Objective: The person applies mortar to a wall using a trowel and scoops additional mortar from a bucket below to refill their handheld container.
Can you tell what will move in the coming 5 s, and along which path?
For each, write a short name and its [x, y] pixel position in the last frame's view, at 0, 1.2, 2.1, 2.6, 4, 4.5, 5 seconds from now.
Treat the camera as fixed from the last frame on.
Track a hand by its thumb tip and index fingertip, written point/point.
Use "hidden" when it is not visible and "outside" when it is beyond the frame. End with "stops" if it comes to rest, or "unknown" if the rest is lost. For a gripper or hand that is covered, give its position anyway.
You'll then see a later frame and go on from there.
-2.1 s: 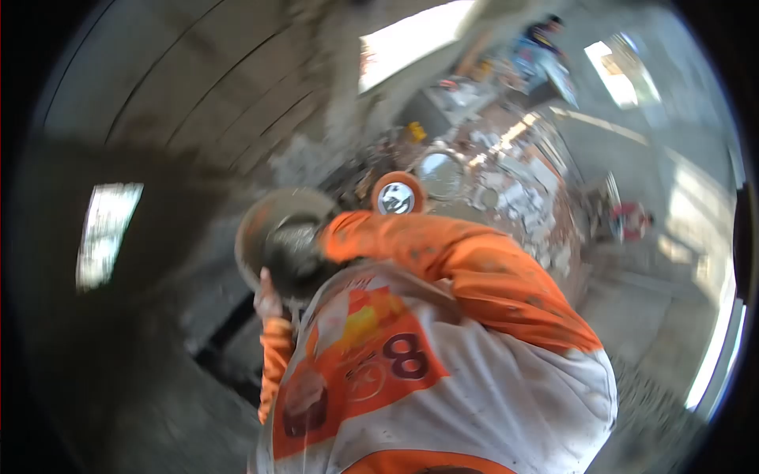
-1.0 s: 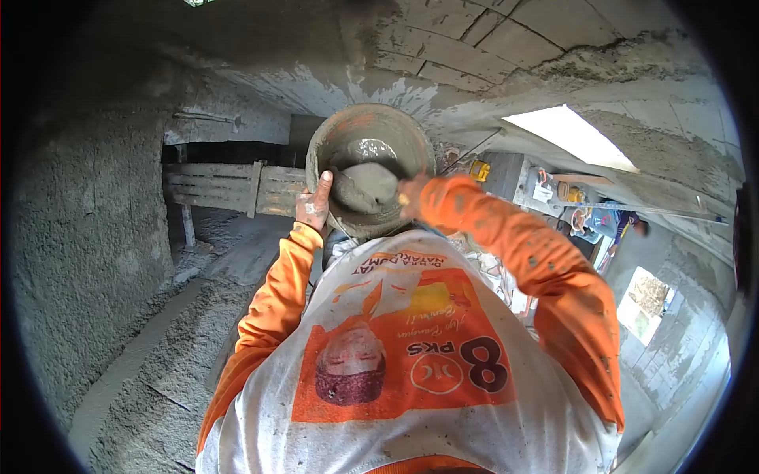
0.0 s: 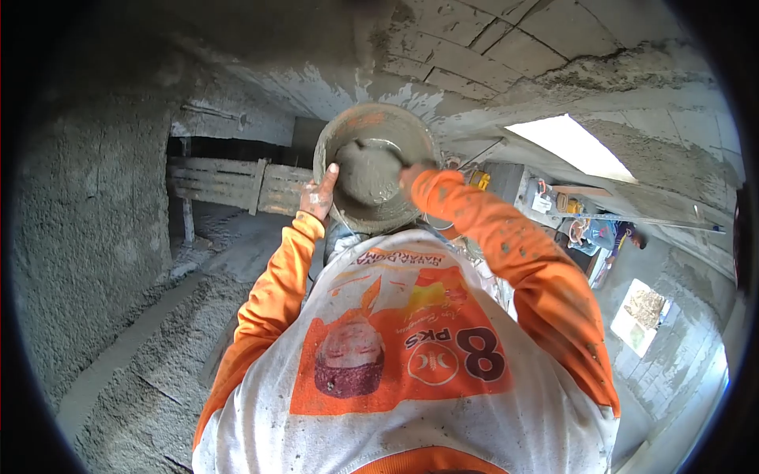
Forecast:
mortar-coated white bucket: [376, 166] [384, 170] [387, 174] [396, 172] [389, 171] [349, 147] [326, 155]
wooden-handled trowel: [385, 173] [413, 173] [414, 172] [406, 186] [410, 184] [385, 150] [373, 120]
left hand: [329, 167]/[325, 182] [359, 174]/[349, 176] [360, 173]/[350, 193] [376, 169]/[356, 187] [377, 159]/[366, 160] [323, 144]/[314, 167] [308, 160]/[309, 172]
right hand: [409, 181]/[415, 175] [422, 188]/[428, 176] [426, 179]/[428, 166] [435, 201]/[435, 194] [427, 189]/[429, 177] [409, 164]/[414, 156] [390, 133]/[397, 129]

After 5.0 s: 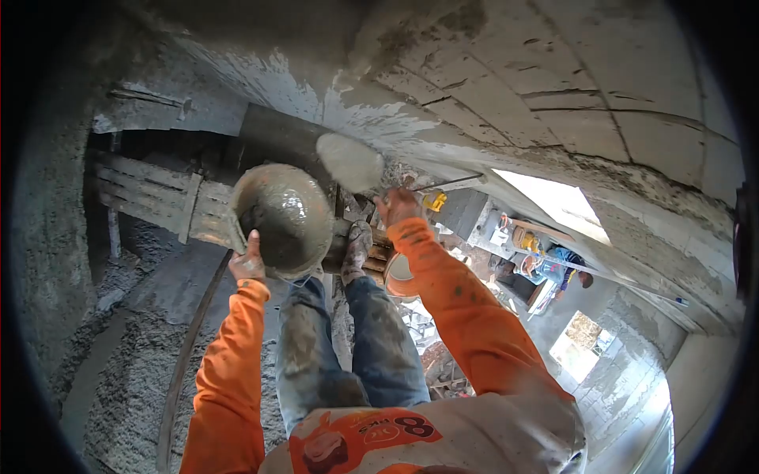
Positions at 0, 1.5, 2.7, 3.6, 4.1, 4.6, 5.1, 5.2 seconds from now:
mortar-coated white bucket: [282, 220] [335, 194] [353, 218] [311, 239] [367, 224] [350, 207] [318, 202] [327, 202]
wooden-handled trowel: [359, 172] [366, 190] [375, 210] [556, 101] [372, 221] [390, 197] [463, 127] [489, 156]
left hand: [255, 230]/[255, 242] [311, 196]/[303, 214] [325, 217]/[310, 237] [283, 249]/[281, 265] [367, 226]/[344, 228] [335, 210]/[312, 220] [304, 205]/[288, 221] [312, 203]/[293, 222]
right hand: [383, 197]/[393, 193] [388, 204]/[397, 202] [404, 230]/[408, 217] [549, 138]/[546, 146] [399, 234]/[394, 220] [419, 221]/[427, 216] [469, 152]/[473, 156] [479, 186]/[481, 187]

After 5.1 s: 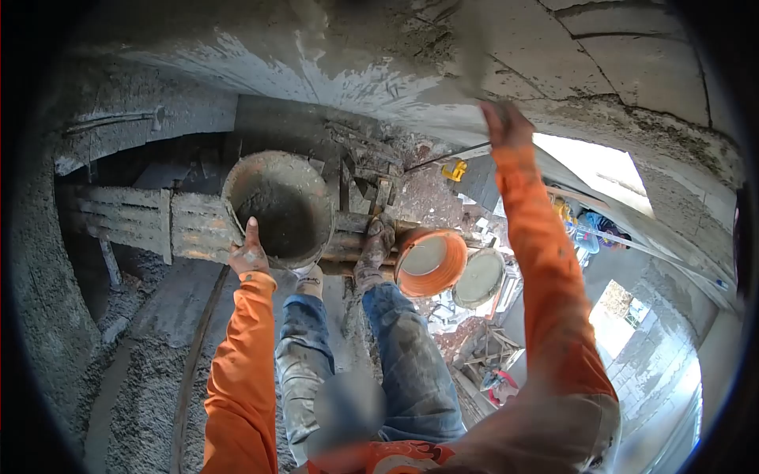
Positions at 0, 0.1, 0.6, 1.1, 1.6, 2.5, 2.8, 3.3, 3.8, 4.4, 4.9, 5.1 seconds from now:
mortar-coated white bucket: [277, 209] [289, 206] [387, 191] [322, 208] [311, 233] [341, 253] [298, 309] outside outside outside hidden hidden
wooden-handled trowel: [473, 69] [520, 110] [393, 191] [400, 235] [549, 92] [434, 289] [463, 163] [497, 254] [480, 393] hidden [526, 453] [450, 462]
left hand: [255, 219]/[245, 239] [264, 214]/[252, 239] [380, 200]/[363, 208] [281, 228]/[278, 245] [271, 246]/[267, 259] [268, 282]/[271, 299] [229, 343]/[236, 326] outside outside outside unknown
right hand: [488, 106]/[494, 112] [511, 158]/[513, 159] [422, 215]/[418, 202] [448, 255]/[457, 239] [566, 161]/[563, 160] [512, 308]/[531, 287] [552, 197]/[549, 183] [558, 285]/[557, 251] [548, 399]/[564, 371] unknown

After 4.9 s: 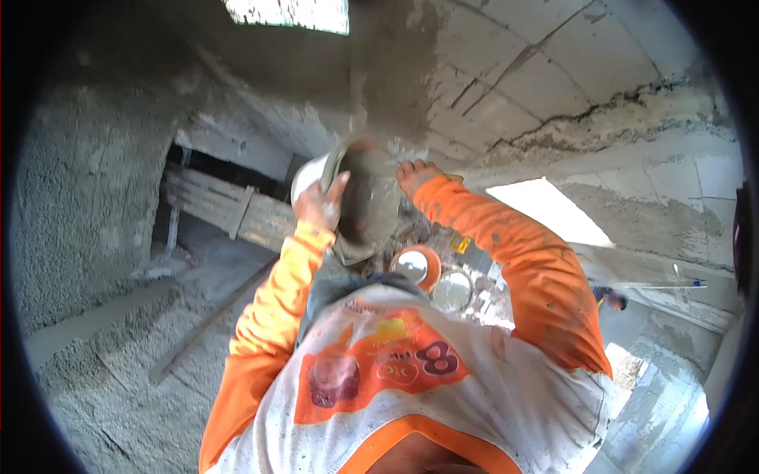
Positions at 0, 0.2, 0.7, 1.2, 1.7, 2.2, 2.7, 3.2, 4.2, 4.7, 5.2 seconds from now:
mortar-coated white bucket: [353, 196] [364, 200] [350, 199] [337, 207] [387, 177] [368, 183] [304, 209] [292, 206] [317, 184] [335, 194] [327, 185]
wooden-handled trowel: [385, 175] [379, 225] [388, 192] [483, 83] [400, 189] [396, 178] [431, 78] [446, 156] [391, 181] [403, 141] [372, 128]
left hand: [347, 177]/[328, 188] [382, 184]/[359, 194] [321, 195]/[320, 216] [310, 201]/[310, 220] [396, 161]/[374, 164] [331, 169]/[329, 188] [272, 210]/[277, 226] [254, 210]/[261, 224] [302, 183]/[300, 188] [328, 197]/[324, 203] [321, 189]/[320, 193]
right hand: [409, 190]/[407, 178] [395, 233]/[393, 218] [421, 210]/[430, 201] [487, 114]/[486, 120] [416, 198]/[420, 190] [427, 196]/[433, 185] [466, 103]/[477, 103] [458, 183]/[460, 188] [389, 187]/[392, 188] [408, 152]/[412, 151] [379, 140]/[382, 137]

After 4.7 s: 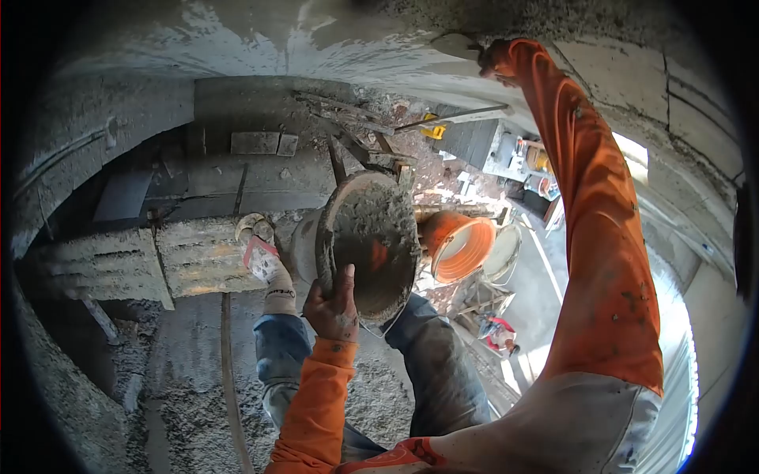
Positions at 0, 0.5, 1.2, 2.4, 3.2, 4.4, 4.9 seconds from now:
mortar-coated white bucket: [362, 246] [328, 230] [367, 235] [564, 286] [652, 471] hidden hidden
wooden-handled trowel: [465, 47] [380, 13] [409, 223] [486, 255] [635, 473] hidden hidden
left hand: [349, 270]/[343, 284] [319, 254]/[322, 266] [335, 257]/[310, 259] [583, 286]/[568, 275] unknown
right hand: [483, 76]/[488, 73] [407, 42]/[408, 33] [435, 280]/[433, 263] [480, 290]/[475, 280] outside/[607, 473] unknown

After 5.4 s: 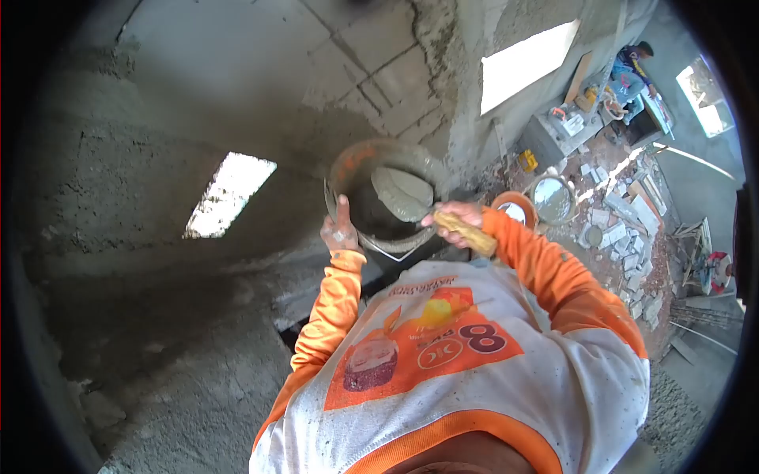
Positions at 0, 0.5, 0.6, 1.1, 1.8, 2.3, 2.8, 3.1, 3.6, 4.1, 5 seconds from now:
mortar-coated white bucket: [382, 196] [382, 219] [382, 220] [395, 196] [389, 156] [405, 166] [395, 188] [378, 211] [363, 216] [400, 141] [378, 148]
wooden-handled trowel: [421, 206] hidden [641, 8] [423, 155] [399, 178] [427, 154] [424, 194] outside outside [424, 142] [411, 124]
left hand: [343, 200]/[348, 218] [348, 221]/[350, 241] [345, 222]/[351, 238] [362, 190]/[358, 213] [339, 153]/[338, 167] [388, 148]/[373, 166] [352, 188]/[359, 209] [337, 215]/[350, 233] [323, 220]/[336, 234] [379, 126]/[361, 136] [349, 131]/[344, 156]
right hand: [438, 204]/[425, 224] outside outside [463, 180]/[463, 171] [417, 191]/[415, 182] [435, 185]/[439, 184] [442, 190]/[427, 210] outside [471, 21]/[466, 4] [450, 168]/[454, 159] [447, 145]/[440, 130]

